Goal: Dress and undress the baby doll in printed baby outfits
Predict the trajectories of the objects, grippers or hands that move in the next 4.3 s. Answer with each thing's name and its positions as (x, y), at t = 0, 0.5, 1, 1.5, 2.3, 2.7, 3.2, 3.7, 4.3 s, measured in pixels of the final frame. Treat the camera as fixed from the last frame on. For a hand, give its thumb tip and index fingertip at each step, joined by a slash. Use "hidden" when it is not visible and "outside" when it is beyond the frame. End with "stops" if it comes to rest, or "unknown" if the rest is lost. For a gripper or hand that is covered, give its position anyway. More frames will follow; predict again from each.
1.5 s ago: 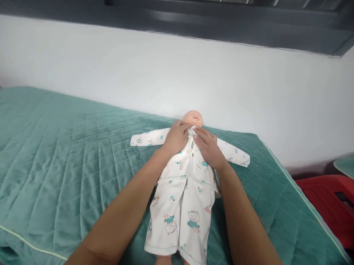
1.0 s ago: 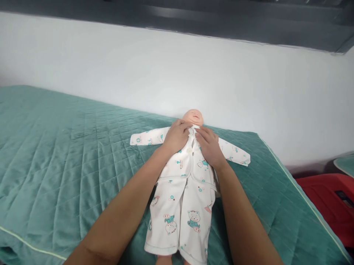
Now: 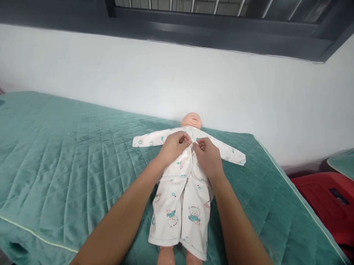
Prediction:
left hand: (190, 142)/(190, 142) (191, 139)/(192, 140) (191, 139)/(193, 140) (192, 139)/(194, 140) (190, 141)/(193, 136) (190, 141)/(193, 136) (194, 142)/(194, 136) (192, 141)/(192, 135) (189, 141)/(191, 136)
right hand: (194, 143)/(196, 145) (197, 142)/(198, 143) (193, 146)/(196, 143) (192, 144)/(196, 142) (189, 145)/(194, 140) (188, 147)/(193, 140) stops

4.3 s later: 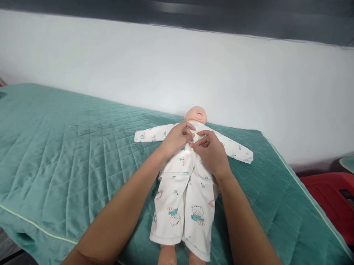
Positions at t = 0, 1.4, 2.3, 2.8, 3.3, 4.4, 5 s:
left hand: (193, 137)/(196, 131) (199, 150)/(197, 151) (199, 154)/(193, 149) (200, 152)/(196, 149) (200, 151)/(196, 147) (193, 153)/(192, 153) (196, 151)/(192, 156)
right hand: (192, 143)/(197, 135) (200, 146)/(201, 152) (198, 145)/(199, 154) (199, 144)/(200, 151) stops

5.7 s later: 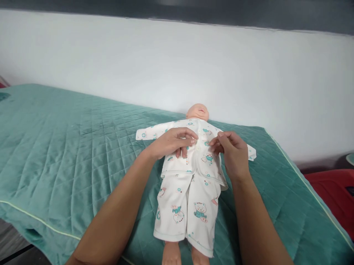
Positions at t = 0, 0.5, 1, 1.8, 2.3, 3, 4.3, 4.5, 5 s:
left hand: (196, 140)/(197, 139) (197, 135)/(201, 129) (195, 134)/(200, 130) (195, 134)/(203, 129) (200, 130)/(203, 120) (199, 129)/(201, 119) (137, 135)/(142, 128) (134, 131)/(138, 123) (134, 132)/(139, 125)
right hand: (217, 133)/(216, 140) (205, 139)/(203, 135) (205, 138)/(200, 135) (207, 137)/(200, 135) (202, 137)/(203, 125) (201, 126)/(195, 121) (243, 156)/(247, 148) (243, 156)/(249, 148) (245, 156)/(250, 149)

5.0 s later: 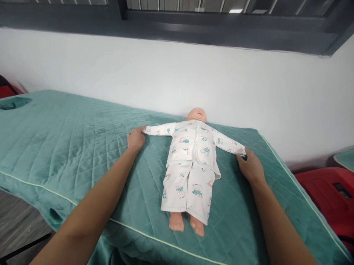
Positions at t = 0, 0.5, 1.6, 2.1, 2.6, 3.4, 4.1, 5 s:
left hand: (141, 132)/(145, 126) (140, 133)/(144, 126) (191, 161)/(194, 162) (190, 158)/(194, 155) (177, 144)/(176, 151) (164, 209)/(165, 204) (162, 218)/(164, 217) (189, 220)/(195, 214)
right hand: (238, 153)/(243, 147) (198, 168)/(197, 153) (204, 164)/(196, 154) (201, 165)/(193, 160) (221, 153)/(216, 160) (189, 220)/(184, 208) (188, 224)/(184, 223) (211, 229)/(209, 229)

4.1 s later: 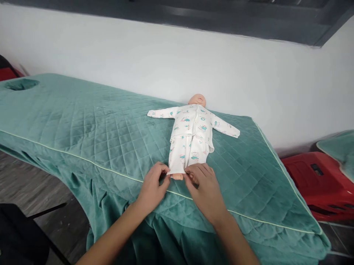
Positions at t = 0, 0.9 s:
left hand: (168, 174)/(170, 173) (190, 172)/(194, 170)
right hand: (189, 174)/(186, 174) (206, 180)/(204, 180)

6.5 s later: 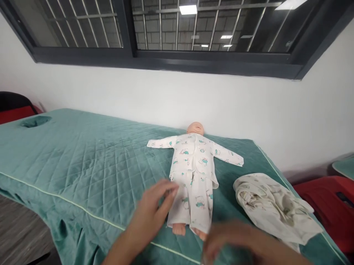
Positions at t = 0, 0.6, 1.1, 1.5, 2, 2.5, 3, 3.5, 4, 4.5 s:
left hand: (173, 198)/(179, 194) (194, 137)/(198, 134) (194, 137)/(197, 135) (194, 137)/(198, 134) (194, 137)/(199, 134) (195, 137)/(201, 135) (193, 138)/(197, 135) (194, 144)/(197, 140) (196, 144)/(198, 139) (197, 145)/(199, 143)

